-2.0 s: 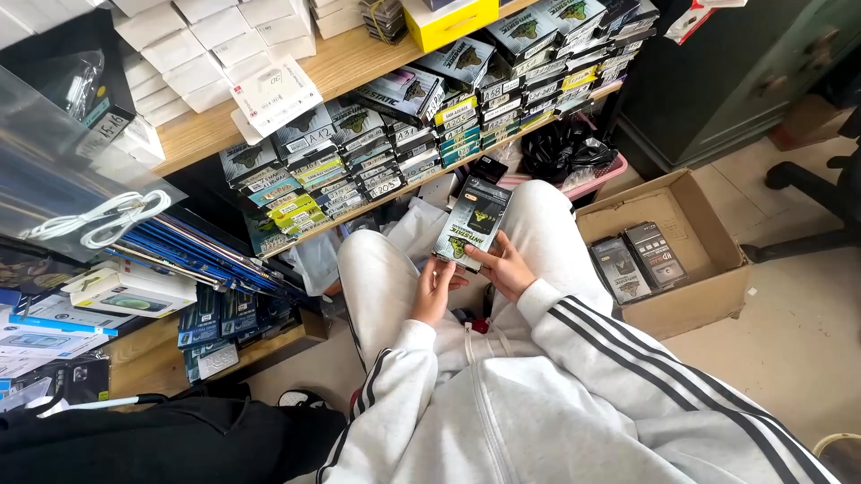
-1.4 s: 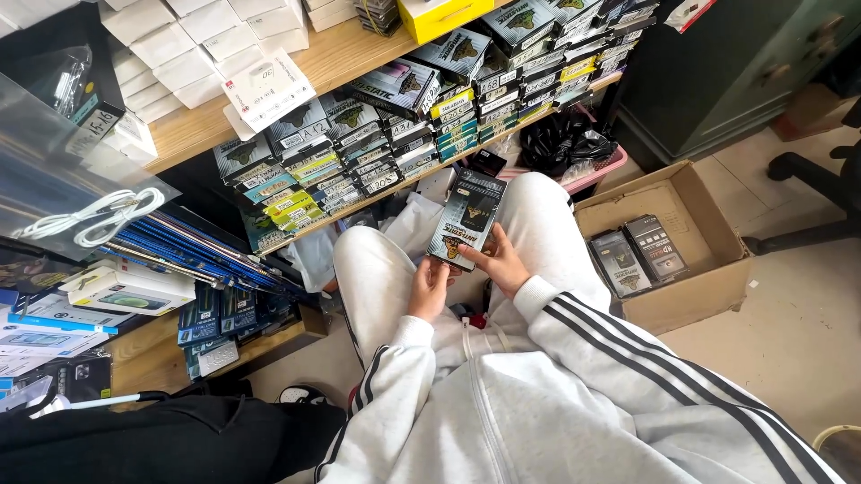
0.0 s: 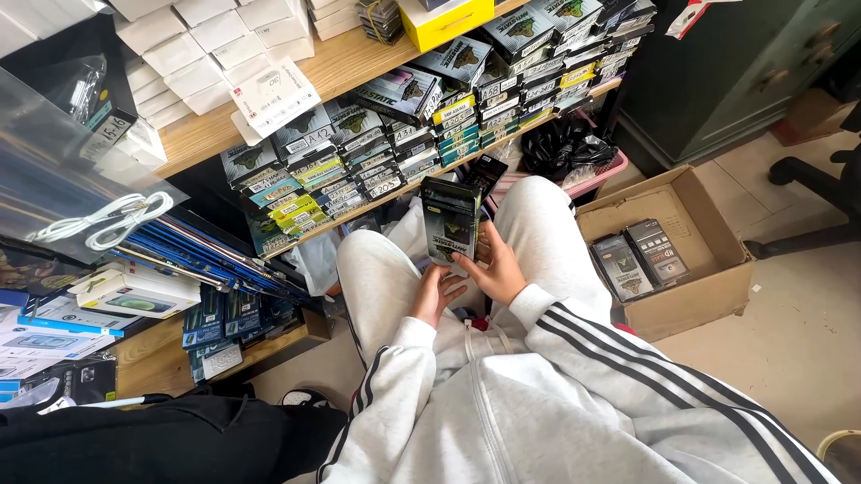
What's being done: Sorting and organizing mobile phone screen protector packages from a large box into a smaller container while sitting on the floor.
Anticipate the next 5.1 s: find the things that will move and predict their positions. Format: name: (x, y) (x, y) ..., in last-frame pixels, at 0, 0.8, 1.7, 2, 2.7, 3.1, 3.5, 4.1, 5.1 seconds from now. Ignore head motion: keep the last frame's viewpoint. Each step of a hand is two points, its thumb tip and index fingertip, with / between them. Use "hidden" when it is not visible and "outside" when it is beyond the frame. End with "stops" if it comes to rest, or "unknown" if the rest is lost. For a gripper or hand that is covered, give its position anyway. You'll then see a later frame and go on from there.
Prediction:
printed screen protector box: (451, 222) (563, 170) (644, 278) (640, 279) (634, 277) (626, 275) stops
stack of white sleeves: hidden (458, 242) (447, 282) (443, 277) (453, 278) (454, 283) (455, 277) (461, 280) (461, 282)
left hand: (446, 269)/(450, 263) (435, 253)/(431, 251) (427, 256)/(431, 263) (439, 262)/(428, 263) (463, 269)/(440, 258) (463, 269)/(444, 258) (439, 259)/(424, 237) (461, 267)/(464, 268) (460, 265)/(461, 269)
right hand: (451, 251)/(471, 236) (556, 182)/(571, 178) (641, 294)/(660, 296) (647, 300)/(666, 302) (561, 186)/(557, 176) (471, 242)/(468, 239) (483, 226)/(477, 224) (474, 239)/(472, 236) (472, 239)/(470, 235)

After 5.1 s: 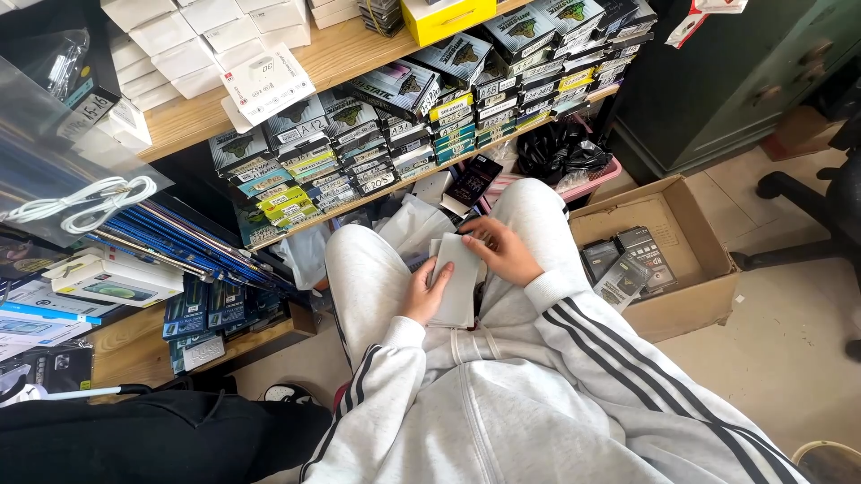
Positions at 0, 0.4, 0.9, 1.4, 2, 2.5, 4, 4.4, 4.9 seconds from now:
stack of white sleeves: (455, 281) (455, 282) (434, 264) (453, 273) (438, 293) (450, 301) stops
left hand: (455, 264)/(455, 268) (452, 267)/(432, 230) (452, 270)/(432, 241) (447, 260)/(448, 262) (430, 254)/(411, 238) (464, 274)/(460, 282) stops
right hand: (467, 239)/(465, 234) (464, 253)/(463, 252) (458, 234)/(455, 240) (462, 243)/(466, 231) (477, 227)/(477, 208) (470, 234)/(469, 238) (468, 237)/(468, 239) (464, 248)/(468, 242) (473, 225)/(474, 226)

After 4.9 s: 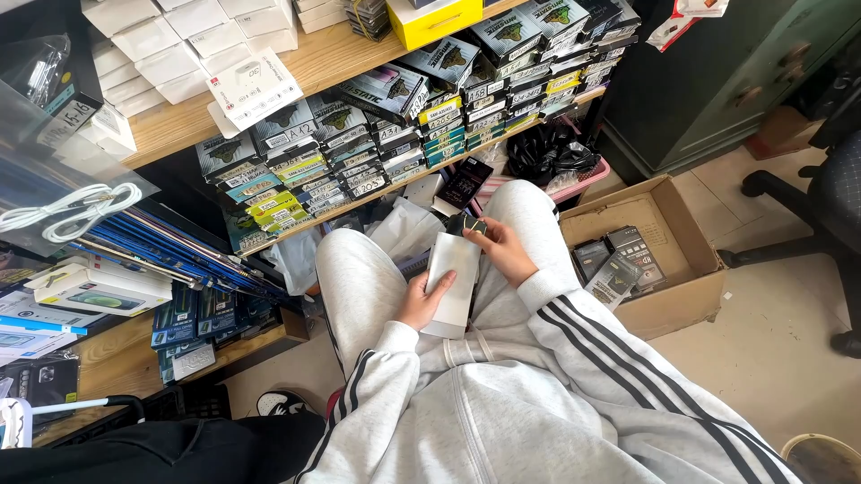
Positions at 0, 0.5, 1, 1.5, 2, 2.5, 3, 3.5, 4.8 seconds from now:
white protector sleeve: (451, 280) (450, 278) (438, 274) (440, 285) (431, 283) (437, 287) (438, 288) (440, 287) (431, 282)
black screen protector with gold figure print: (465, 226) (468, 215) (478, 217) (454, 240) (434, 231) (446, 235) (449, 237) (454, 239) (438, 232)
left hand: (457, 276)/(453, 288) (454, 273)/(450, 286) (439, 264)/(441, 279) (439, 266)/(442, 280) (423, 256)/(430, 271) (429, 260)/(435, 272) (428, 261)/(437, 275) (432, 264)/(441, 275) (418, 256)/(429, 270)
right hand: (465, 228)/(466, 229) (465, 222)/(467, 225) (483, 207)/(482, 214) (457, 235)/(471, 192) (446, 267)/(431, 257) (456, 238)/(443, 227) (449, 251)/(437, 231) (451, 245)/(438, 242) (445, 261)/(437, 267)

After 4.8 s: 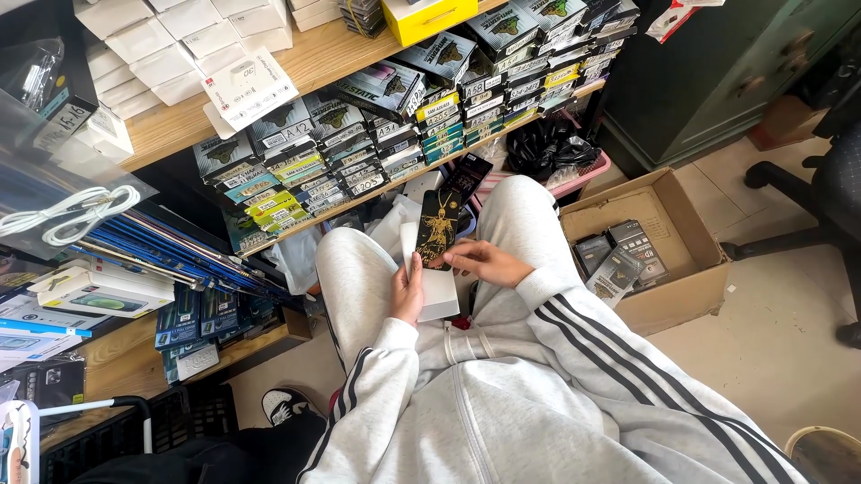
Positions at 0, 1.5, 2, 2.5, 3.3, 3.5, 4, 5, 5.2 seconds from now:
black screen protector with gold figure print: (437, 229) (455, 240) (441, 231) (439, 230) (440, 230) (440, 231) (453, 239) stops
left hand: (417, 253)/(428, 266) (431, 261)/(441, 271) (418, 254)/(429, 269) (415, 253)/(426, 268) (414, 251)/(426, 269) (414, 252)/(425, 270) (424, 256)/(433, 275) (432, 256)/(436, 275) (451, 264)/(443, 278)
right hand: (444, 258)/(436, 263) (457, 229)/(452, 203) (444, 266)/(428, 250) (457, 235)/(444, 242) (441, 271)/(428, 267) (446, 257)/(438, 265) (453, 238)/(452, 203) (458, 234)/(465, 211) (453, 237)/(459, 234)

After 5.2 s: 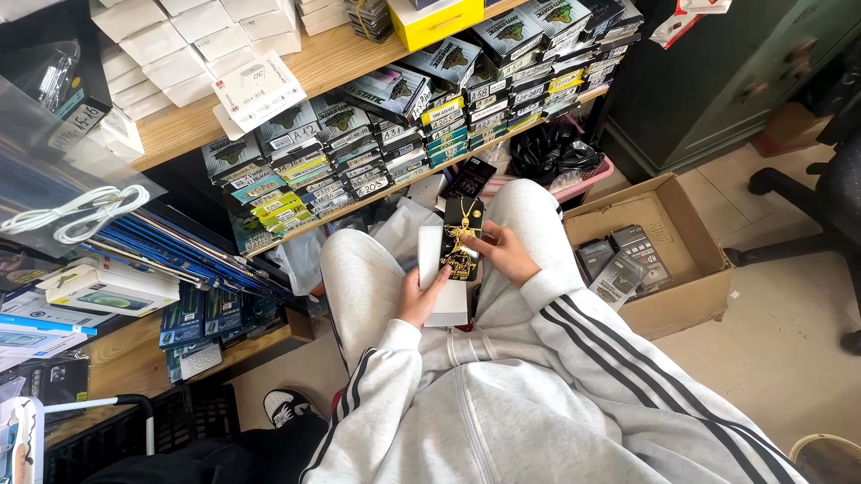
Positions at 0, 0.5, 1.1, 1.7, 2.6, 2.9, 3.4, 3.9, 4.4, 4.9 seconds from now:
stack of white sleeves: (445, 301) (434, 279) (437, 273) (437, 273) (438, 275) (436, 275) (434, 276) (434, 276) (437, 279) (440, 286)
white protector sleeve: (441, 284) (446, 287) (452, 293) (454, 293) (453, 294) (452, 293) (449, 294) (449, 293) (451, 292) (619, 199)
black screen protector with gold figure print: (461, 238) (477, 215) (473, 215) (473, 214) (477, 214) (472, 215) (461, 232) (452, 240) hidden hidden
left hand: (454, 267)/(447, 280) (439, 262)/(443, 271) (453, 267)/(453, 279) (456, 269)/(454, 281) (459, 271)/(454, 278) (452, 269)/(451, 278) (449, 266)/(451, 275) (447, 267)/(450, 272) (441, 264)/(449, 270) (428, 264)/(451, 266)
right hand: (457, 240)/(463, 238) (472, 215)/(477, 221) (477, 215)/(479, 214) (477, 215)/(477, 210) (481, 211)/(483, 200) (473, 217)/(477, 206) (463, 237)/(463, 227) (460, 245)/(457, 219) (460, 260)/(453, 249) (640, 219)/(647, 212)

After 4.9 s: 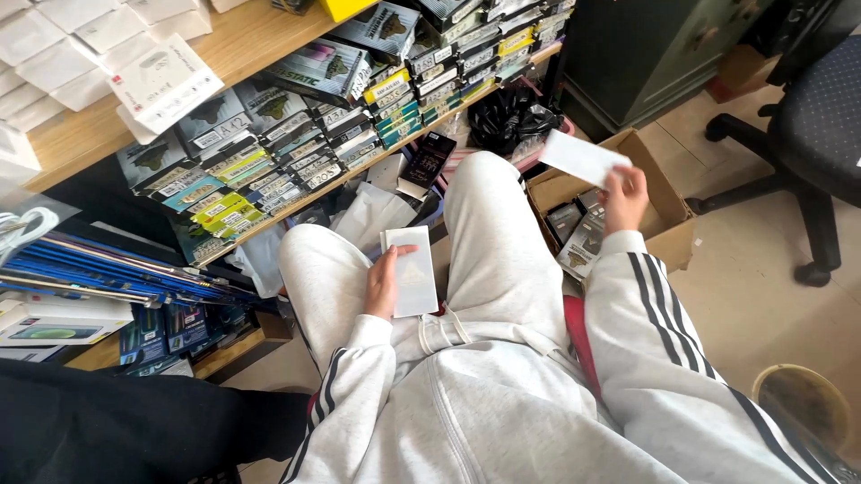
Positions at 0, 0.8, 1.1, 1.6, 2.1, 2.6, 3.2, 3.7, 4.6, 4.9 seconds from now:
white protector sleeve: (585, 160) (596, 243) stops
black screen protector with gold emblem: hidden hidden hidden hidden hidden hidden hidden hidden (427, 195) (441, 176)
left hand: (393, 250)/(418, 250) (400, 249)/(424, 249) (401, 250)/(423, 251) (403, 253)/(424, 251) (408, 259)/(416, 248) (401, 251)/(407, 244) (407, 249)/(403, 236) (409, 252)/(409, 242) (412, 252)/(417, 250) (406, 248)/(410, 249)
right hand: (608, 178)/(614, 171) (589, 261)/(604, 250) (587, 257)/(603, 245) (600, 248)/(613, 242) (485, 160)/(472, 158) (412, 225)/(408, 217) (424, 217)/(422, 209) (424, 215)/(424, 219) (435, 194)/(429, 193) (476, 160)/(463, 161)

